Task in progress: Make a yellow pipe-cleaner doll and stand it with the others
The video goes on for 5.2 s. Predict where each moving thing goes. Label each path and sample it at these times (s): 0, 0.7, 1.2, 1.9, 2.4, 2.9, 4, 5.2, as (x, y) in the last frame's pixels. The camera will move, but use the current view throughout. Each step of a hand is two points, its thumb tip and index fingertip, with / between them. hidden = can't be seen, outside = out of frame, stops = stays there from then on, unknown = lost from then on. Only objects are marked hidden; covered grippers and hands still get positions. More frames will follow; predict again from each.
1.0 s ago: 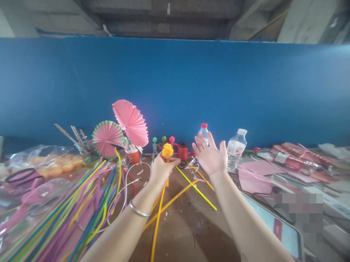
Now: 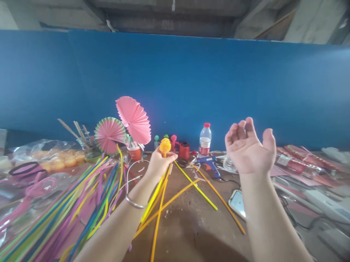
yellow pipe-cleaner doll: (165, 151) (161, 146) (165, 142) (174, 143) (164, 147) (160, 144) (180, 151) (172, 153)
orange-yellow pipe cleaner: (167, 205) (162, 209) (199, 174) (226, 175) (188, 156) (221, 164) (207, 168) (187, 157)
orange-yellow pipe cleaner: (159, 215) (159, 215) (159, 215) (175, 190) (169, 183) (164, 176) (180, 189) (180, 189)
left hand: (177, 156)/(171, 151) (165, 150)/(163, 153) (168, 149)/(167, 153) (174, 148)/(175, 152) (180, 161)/(171, 154) (175, 154)/(165, 151) (179, 155)/(182, 151) (168, 153)/(175, 158)
right hand: (267, 129)/(249, 119) (179, 199)/(171, 197) (177, 179)/(173, 179) (201, 167)/(192, 162) (189, 158)/(185, 140) (219, 141)/(220, 133) (189, 147)/(186, 140) (179, 158)/(175, 153)

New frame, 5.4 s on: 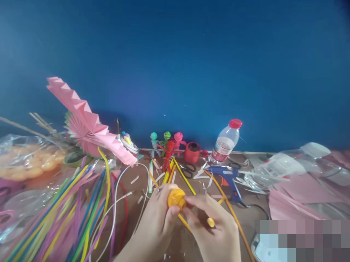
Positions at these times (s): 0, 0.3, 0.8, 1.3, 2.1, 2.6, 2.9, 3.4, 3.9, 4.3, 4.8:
yellow pipe-cleaner doll: (176, 199) (174, 214) (150, 259) (152, 255) (151, 237) (154, 233) (152, 235) (149, 229) (147, 224) (147, 227) (149, 224)
orange-yellow pipe cleaner: (211, 222) (205, 250) outside outside (212, 256) (210, 251) (210, 250) (209, 247) outside (215, 250) (215, 249)
left hand: (177, 203)/(183, 195) (176, 219)/(186, 214) (144, 242)/(157, 237) (152, 232)/(158, 233) (140, 238)/(150, 234) (148, 231)/(158, 225) (163, 241)/(166, 240) (158, 229)/(162, 227) (155, 222)/(159, 221) (156, 226)/(161, 224) (153, 223)/(160, 222)
right hand: (186, 208)/(182, 203) (193, 223)/(180, 212) outside (175, 250)/(168, 242) (162, 241)/(163, 237) (169, 237)/(163, 235) (170, 240)/(158, 232) (167, 236)/(162, 230) (176, 237)/(171, 227) (175, 234)/(170, 233) (176, 232)/(171, 232)

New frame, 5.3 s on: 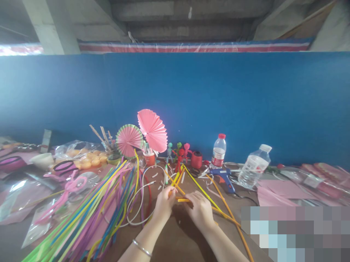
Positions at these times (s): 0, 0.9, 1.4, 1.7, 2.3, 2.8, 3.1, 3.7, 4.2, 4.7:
yellow pipe-cleaner doll: (171, 194) (169, 194) (171, 190) (174, 186) (177, 185) (177, 185) (177, 185) (174, 185) (170, 183) (182, 186)
left hand: (174, 190)/(177, 194) (178, 190)/(176, 198) (164, 184)/(169, 179) (169, 186)/(172, 177) (173, 186)/(173, 183) (172, 186)/(171, 179) (175, 189)/(173, 179) (172, 186)/(167, 175) (174, 186)/(171, 180) (181, 195)/(180, 188)
right hand: (188, 202)/(185, 201) (187, 202)/(186, 205) (189, 196)/(187, 195) (190, 194)/(189, 194) (191, 194)/(189, 194) (190, 194)/(188, 195) (190, 195)/(188, 194) (185, 199)/(183, 201) (186, 197)/(183, 197) (189, 195)/(184, 193)

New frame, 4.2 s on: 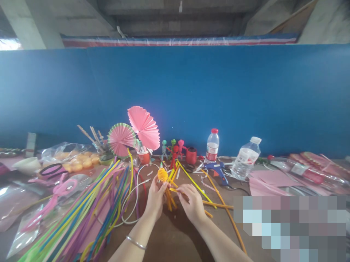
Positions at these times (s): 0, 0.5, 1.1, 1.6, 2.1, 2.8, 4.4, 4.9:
yellow pipe-cleaner doll: (164, 180) (176, 182) (170, 180) (173, 183) (155, 177) (162, 179) stops
orange-yellow pipe cleaner: (206, 203) (206, 203) (196, 196) (193, 194) (176, 179) (174, 203) (187, 190) (182, 174)
left hand: (168, 182)/(165, 177) (175, 191)/(174, 184) (169, 183)/(168, 186) (173, 186)/(173, 186) (156, 178)/(155, 181) (161, 181)/(162, 184) (165, 184)/(165, 184) (163, 183)/(163, 184)
right hand: (180, 193)/(177, 193) (183, 191)/(178, 189) (183, 190)/(180, 191) (182, 191)/(179, 190) (201, 183)/(207, 173) (191, 170)/(190, 169) unknown

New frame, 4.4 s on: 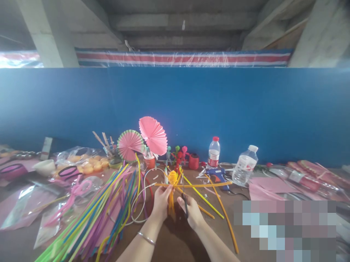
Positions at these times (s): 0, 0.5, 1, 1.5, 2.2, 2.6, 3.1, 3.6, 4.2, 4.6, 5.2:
yellow pipe-cleaner doll: (172, 183) (172, 183) (167, 181) (164, 179) (168, 180) (170, 180) (167, 179) (166, 179) (174, 180) stops
orange-yellow pipe cleaner: (196, 186) (192, 173) stops
orange-yellow pipe cleaner: (202, 209) (202, 209) (202, 209) (202, 209) (177, 175) (177, 171) (172, 188) (175, 187) (208, 176) (212, 177) (211, 177)
black-handled scissors: hidden (185, 199) (189, 197) (202, 186) (201, 182) stops
left hand: (172, 186)/(172, 186) (171, 185)/(170, 187) (167, 184)/(167, 185) (165, 182)/(165, 183) (168, 183)/(168, 183) (170, 183)/(170, 184) (166, 183)/(166, 185) (165, 183)/(165, 183) (169, 189)/(172, 186) stops

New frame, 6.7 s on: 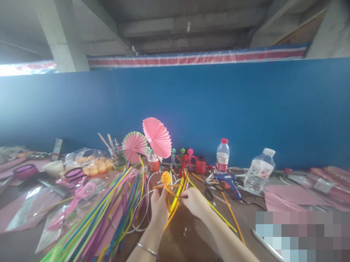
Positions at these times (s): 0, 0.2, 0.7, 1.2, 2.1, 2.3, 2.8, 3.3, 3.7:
yellow pipe-cleaner doll: (166, 183) (166, 184) (168, 183) (169, 184) (181, 190) (183, 191) (183, 192) (193, 206) (180, 187)
orange-yellow pipe cleaner: (177, 196) (178, 195) (181, 189) (182, 190) (189, 191) (190, 189) (191, 190) (193, 191) (206, 192)
left hand: (168, 187)/(166, 186) (168, 187)/(167, 186) (170, 187)/(168, 186) (171, 187)/(169, 187) (178, 192)/(177, 193) (180, 193)/(180, 194) (181, 194)/(180, 195) (188, 210)/(187, 214) (178, 195)/(178, 194)
right hand: (182, 200)/(182, 205) (183, 197)/(182, 201) (186, 192)/(185, 195) (183, 193)/(184, 198) (187, 194)/(187, 196) (187, 192)/(188, 195) (188, 192)/(187, 194) (191, 194)/(190, 195) (177, 196)/(178, 202)

